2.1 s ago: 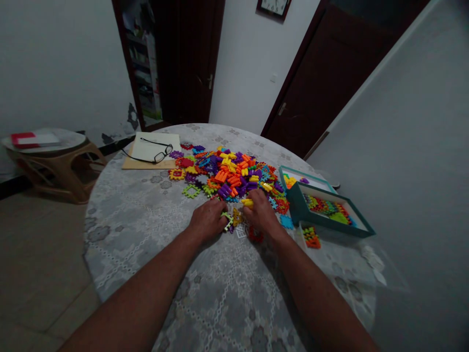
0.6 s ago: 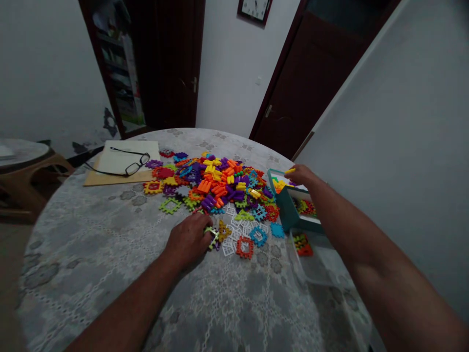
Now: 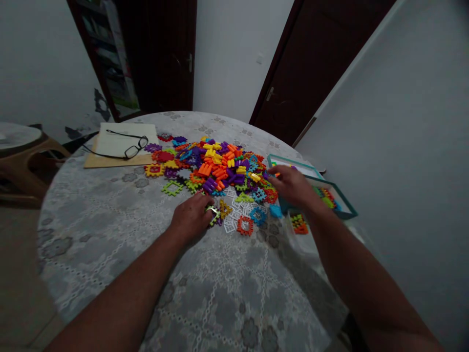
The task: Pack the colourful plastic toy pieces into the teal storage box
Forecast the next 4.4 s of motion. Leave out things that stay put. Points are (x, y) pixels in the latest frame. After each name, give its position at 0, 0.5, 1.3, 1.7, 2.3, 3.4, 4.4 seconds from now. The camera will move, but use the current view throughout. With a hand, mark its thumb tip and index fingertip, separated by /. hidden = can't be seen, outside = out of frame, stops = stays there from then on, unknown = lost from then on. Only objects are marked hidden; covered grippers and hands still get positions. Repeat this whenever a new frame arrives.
blue square frame piece: (258, 216) (247, 216) (243, 217) (240, 220) (240, 223) (221, 244) (217, 243)
lime green square frame piece: (213, 215) (213, 214) (214, 214) (212, 217) (208, 224) (210, 234) (213, 236)
left hand: (208, 211)/(212, 206) (208, 211)/(214, 201) (208, 217)/(217, 204) (206, 218)/(216, 203) (204, 224)/(217, 207) (205, 231)/(209, 224) (215, 235)/(213, 231)
right hand: (270, 180)/(267, 175) (248, 221)/(247, 211) (248, 219)/(242, 212) (244, 222)/(239, 215) (244, 223)/(239, 217) (227, 241)/(220, 227) (222, 242)/(220, 233)

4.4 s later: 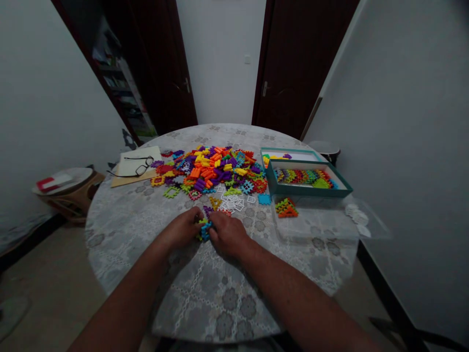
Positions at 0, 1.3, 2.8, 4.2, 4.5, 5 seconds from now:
blue square frame piece: (205, 232) (207, 223) (199, 216) (191, 212) (186, 209) (210, 227)
lime green square frame piece: (202, 226) (206, 220) (194, 212) hidden hidden (208, 224)
solid blue square tile: (265, 199) (265, 199) (239, 223) (197, 216) (191, 212) (214, 231)
left hand: (203, 225)/(202, 222) (198, 210)/(201, 210) (197, 207)/(199, 206) (194, 211)/(193, 201) (189, 206)/(189, 202) (213, 230)/(212, 221)
right hand: (211, 230)/(209, 224) (216, 218)/(212, 214) (242, 217)/(239, 208) (226, 215)/(229, 211) (225, 221)/(228, 217) (225, 222)/(220, 221)

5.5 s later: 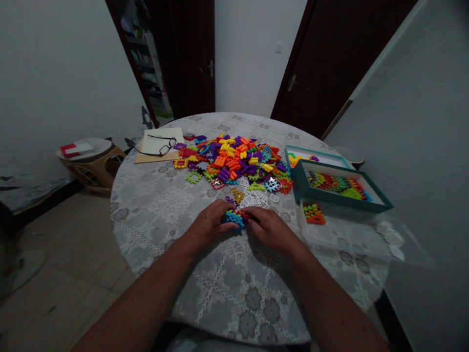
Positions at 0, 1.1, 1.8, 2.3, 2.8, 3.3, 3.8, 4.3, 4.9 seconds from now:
blue square frame piece: (234, 218) (236, 220) (312, 182) (347, 183) hidden hidden hidden (365, 195) (365, 195)
orange-red square frame piece: (239, 214) (235, 213) (309, 178) hidden hidden hidden hidden hidden hidden
solid blue square tile: (234, 222) (234, 223) (302, 186) (344, 187) hidden hidden hidden hidden hidden
light blue square lattice piece: (272, 185) (272, 185) (272, 185) (272, 185) (272, 185) (272, 185) (272, 185) (270, 181) (245, 193)
lime green toothed piece: hidden (255, 186) (255, 186) (255, 186) (255, 186) (255, 186) (255, 186) (255, 186) (233, 198)
left hand: (238, 226)/(237, 211) (231, 224)/(236, 198) (227, 221)/(238, 198) (227, 223)/(239, 204) (227, 223)/(240, 205) (227, 225)/(240, 211) (226, 220)/(239, 209) (230, 221)/(234, 201) (232, 221)/(231, 199)
right hand: (249, 221)/(238, 214) (232, 226)/(231, 213) (302, 182)/(304, 172) (341, 182)/(341, 173) (338, 187)/(346, 178) (342, 189)/(353, 184) (336, 171)/(341, 173) (264, 185)/(279, 177) (242, 197)/(249, 189)

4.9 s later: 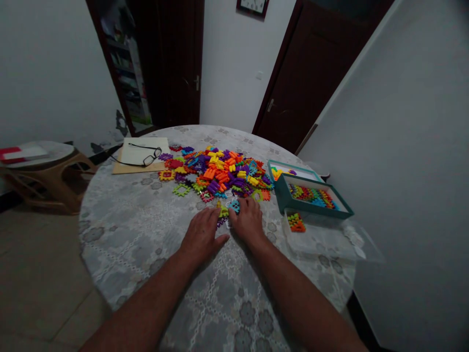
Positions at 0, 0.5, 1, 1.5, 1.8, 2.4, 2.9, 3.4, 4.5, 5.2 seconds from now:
light blue square lattice piece: (235, 205) (241, 216) (253, 216) (248, 229) (242, 232) (245, 231) (242, 229) (236, 230) (232, 236) (231, 235)
red square frame piece: hidden (227, 225) (229, 224) (229, 224) (228, 224) (223, 213) (228, 228) stops
orange square frame piece: hidden hidden (241, 232) (239, 233) (236, 235) (236, 233) (235, 233) (231, 231) stops
lime green open square piece: (256, 198) (256, 198) (256, 198) (256, 198) (256, 198) (256, 198) (256, 198) (256, 198) (256, 198) (260, 208)
lime green toothed piece: (224, 211) (218, 227) (218, 221) (212, 220) (209, 220) (202, 220) stops
left hand: (222, 235)/(222, 212) (222, 233)/(225, 216) (222, 228)/(223, 209) (218, 225)/(216, 210) (221, 233)/(226, 223) (218, 216)/(220, 212) (230, 237)/(233, 226) (222, 235)/(224, 233) (224, 235)/(230, 234) (223, 237)/(229, 225)
right hand: (232, 210)/(238, 202) (238, 222)/(239, 208) (253, 219)/(252, 204) (250, 231)/(242, 222) (245, 234)/(237, 224) (245, 233)/(240, 226) (242, 232)/(240, 227) (240, 236)/(234, 225) (241, 234)/(234, 230) (259, 215)/(256, 206)

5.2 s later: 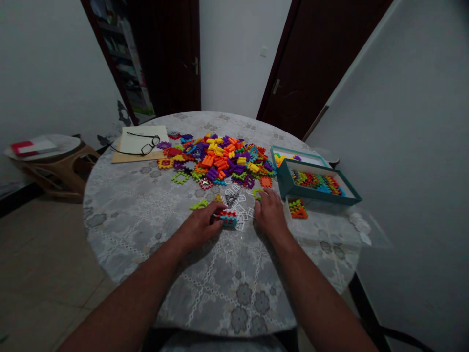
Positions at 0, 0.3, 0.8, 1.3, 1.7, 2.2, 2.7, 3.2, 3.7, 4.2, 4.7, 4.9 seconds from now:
lime green open square piece: (258, 195) (256, 199) (242, 205) (229, 213) (229, 216) (231, 216) (231, 217) (231, 217) (231, 215) (230, 216) stops
purple square frame piece: (248, 182) (248, 182) (248, 182) (248, 182) (248, 182) (247, 183) (251, 197) (252, 200) (243, 209) (232, 213) (229, 210) (229, 210)
left hand: (220, 223)/(227, 212) (221, 227)/(228, 221) (223, 227)/(229, 221) (221, 224)/(228, 208) (221, 224)/(230, 211) (221, 226)/(231, 215) (221, 227)/(230, 219) (223, 226)/(231, 219) (223, 225)/(232, 217) (222, 225)/(233, 209) (222, 223)/(231, 202) (222, 223)/(231, 202)
right hand: (258, 202)/(256, 192) (257, 204)/(256, 203) (247, 211)/(246, 214) (238, 217)/(235, 220) (236, 215)/(233, 219) (252, 197)/(245, 190) (256, 198)/(254, 197) (254, 200)/(255, 190) (243, 210)/(242, 209) (238, 217)/(230, 215) (233, 226)/(226, 208) (229, 226)/(225, 209)

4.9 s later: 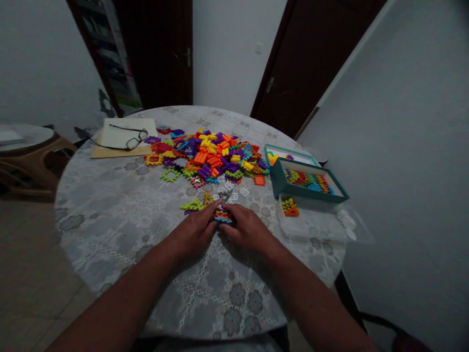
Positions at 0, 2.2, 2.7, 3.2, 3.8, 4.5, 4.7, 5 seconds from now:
left hand: (216, 223)/(224, 202) (218, 222)/(225, 212) (196, 199)/(198, 192) (190, 202)/(196, 194) (186, 204)/(194, 194) (197, 211)/(198, 198) stops

